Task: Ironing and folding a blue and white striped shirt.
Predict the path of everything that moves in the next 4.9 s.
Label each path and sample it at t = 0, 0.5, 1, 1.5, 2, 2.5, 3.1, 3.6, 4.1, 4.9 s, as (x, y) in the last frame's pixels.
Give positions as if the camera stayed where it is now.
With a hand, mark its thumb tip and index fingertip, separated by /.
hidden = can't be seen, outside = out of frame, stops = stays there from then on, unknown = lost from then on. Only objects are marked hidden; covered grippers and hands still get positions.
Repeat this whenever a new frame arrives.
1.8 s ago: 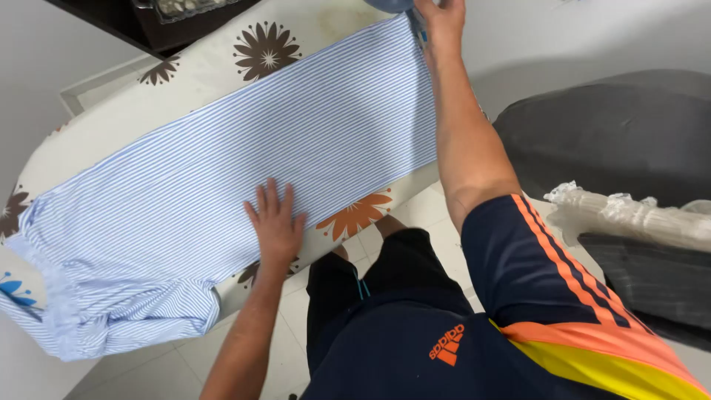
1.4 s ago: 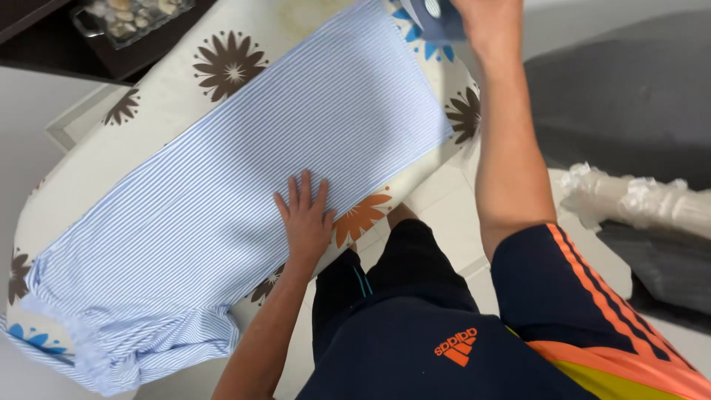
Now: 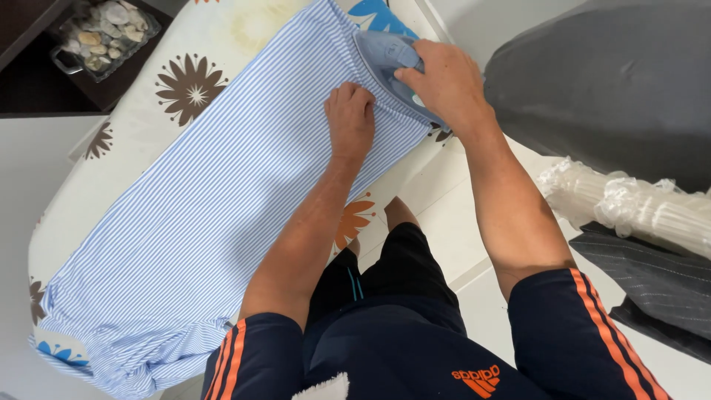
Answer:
blue steam iron: (400, 69) (382, 46) (397, 78) (398, 58) (391, 46) (401, 66) (453, 91) (474, 91) (477, 86) (448, 101)
left hand: (368, 102)/(371, 102) (368, 102)/(368, 100) (365, 105)/(365, 102) (362, 118)/(363, 106) (358, 120)/(359, 106) (359, 122)/(359, 106) (381, 129)/(387, 115) (410, 128)/(420, 123) (413, 137)/(425, 132) (384, 151)/(382, 140)
right hand: (398, 74)/(414, 61) (379, 45)/(401, 41) (400, 83)/(413, 72) (394, 61)/(410, 45) (386, 44)/(403, 33) (395, 62)/(412, 50) (449, 92)/(467, 86) (479, 78)/(495, 63) (488, 62)/(500, 63) (452, 91)/(464, 80)

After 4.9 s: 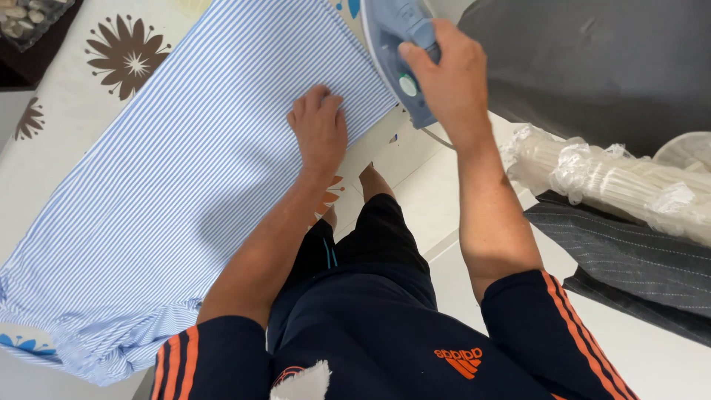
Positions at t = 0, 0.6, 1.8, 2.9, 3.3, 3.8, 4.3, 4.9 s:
blue steam iron: (404, 53) (356, 51) (391, 15) (384, 2) (372, 6) (384, 1) (376, 18) outside
left hand: (344, 113)/(342, 101) (331, 152)/(334, 138) (336, 153)/(338, 137) (337, 149)/(340, 129) (334, 146)/(339, 127) (330, 135)/(335, 119) stops
right hand: (408, 41)/(421, 29) (353, 52)/(370, 41) outside outside outside outside outside outside

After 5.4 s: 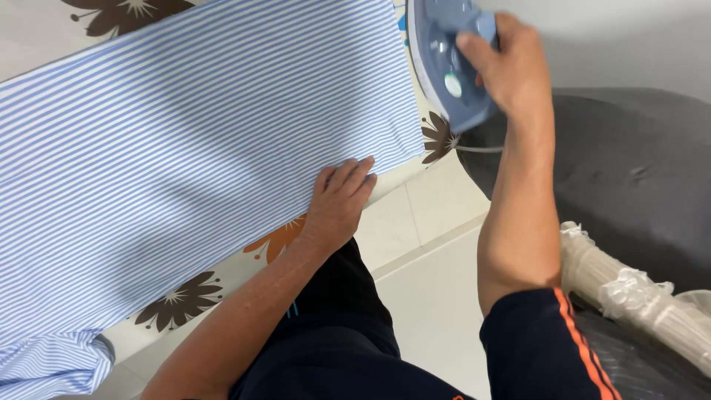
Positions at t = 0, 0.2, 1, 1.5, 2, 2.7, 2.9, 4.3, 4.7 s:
blue steam iron: (453, 58) (455, 25) (419, 71) (436, 99) (444, 165) (453, 155) (360, 149) (357, 152) (371, 206)
left hand: (357, 194)/(370, 177) (354, 194)/(369, 177) (213, 112)/(195, 85) (207, 123)/(192, 91) (220, 147)/(202, 124) (180, 275)/(125, 260) (197, 272)/(133, 259) (208, 264)/(150, 250) (208, 265)/(154, 252)
right hand: (463, 38)/(473, 41) outside/(475, 3) (420, 62)/(439, 53) (442, 60)/(455, 67) (460, 133)/(473, 132) (449, 144)/(471, 136) (363, 147)/(389, 136) (366, 157)/(373, 131) (387, 228)/(377, 199)

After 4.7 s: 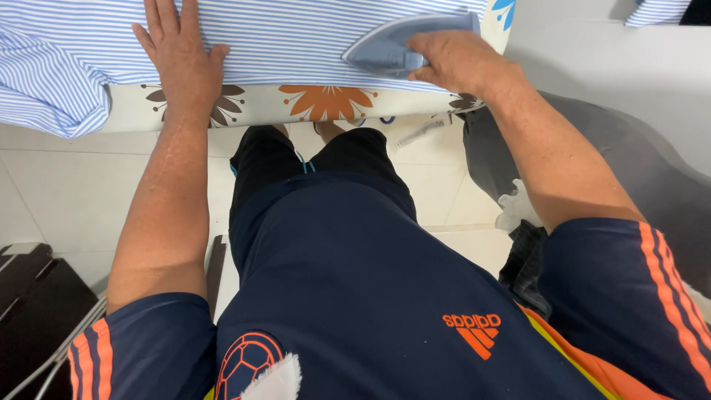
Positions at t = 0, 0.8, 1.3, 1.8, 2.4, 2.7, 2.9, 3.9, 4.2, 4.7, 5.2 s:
blue steam iron: (409, 47) (417, 33) (423, 24) outside outside (372, 34) (404, 17) (399, 15) outside outside outside
left hand: (224, 50)/outside (197, 32)/outside (196, 31)/outside (195, 26)/outside (189, 35)/outside (189, 34)/outside (196, 42)/outside (199, 52)/outside (201, 49)/outside (194, 53)/outside (198, 42)/outside

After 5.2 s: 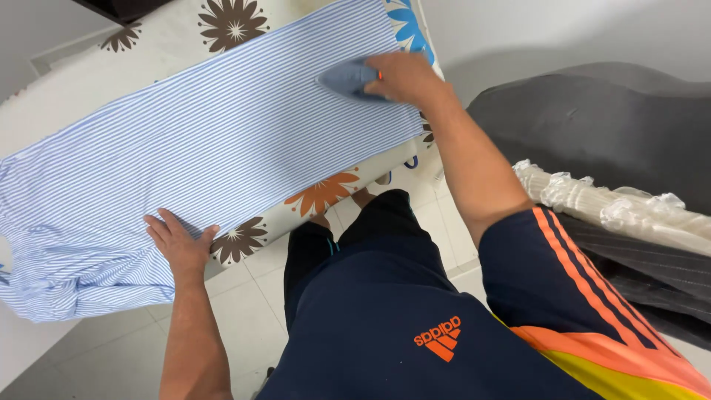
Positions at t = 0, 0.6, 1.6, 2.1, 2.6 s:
blue steam iron: (364, 80) (302, 76) (269, 174) (264, 168) (237, 178)
left hand: (220, 227)/(156, 211) (170, 215)/(133, 209) (143, 188)/(98, 185) unknown
right hand: (369, 89)/(372, 72) (304, 78)/(305, 54) (279, 195)/(272, 179) (268, 184)/(268, 167) (245, 199)/(241, 180)

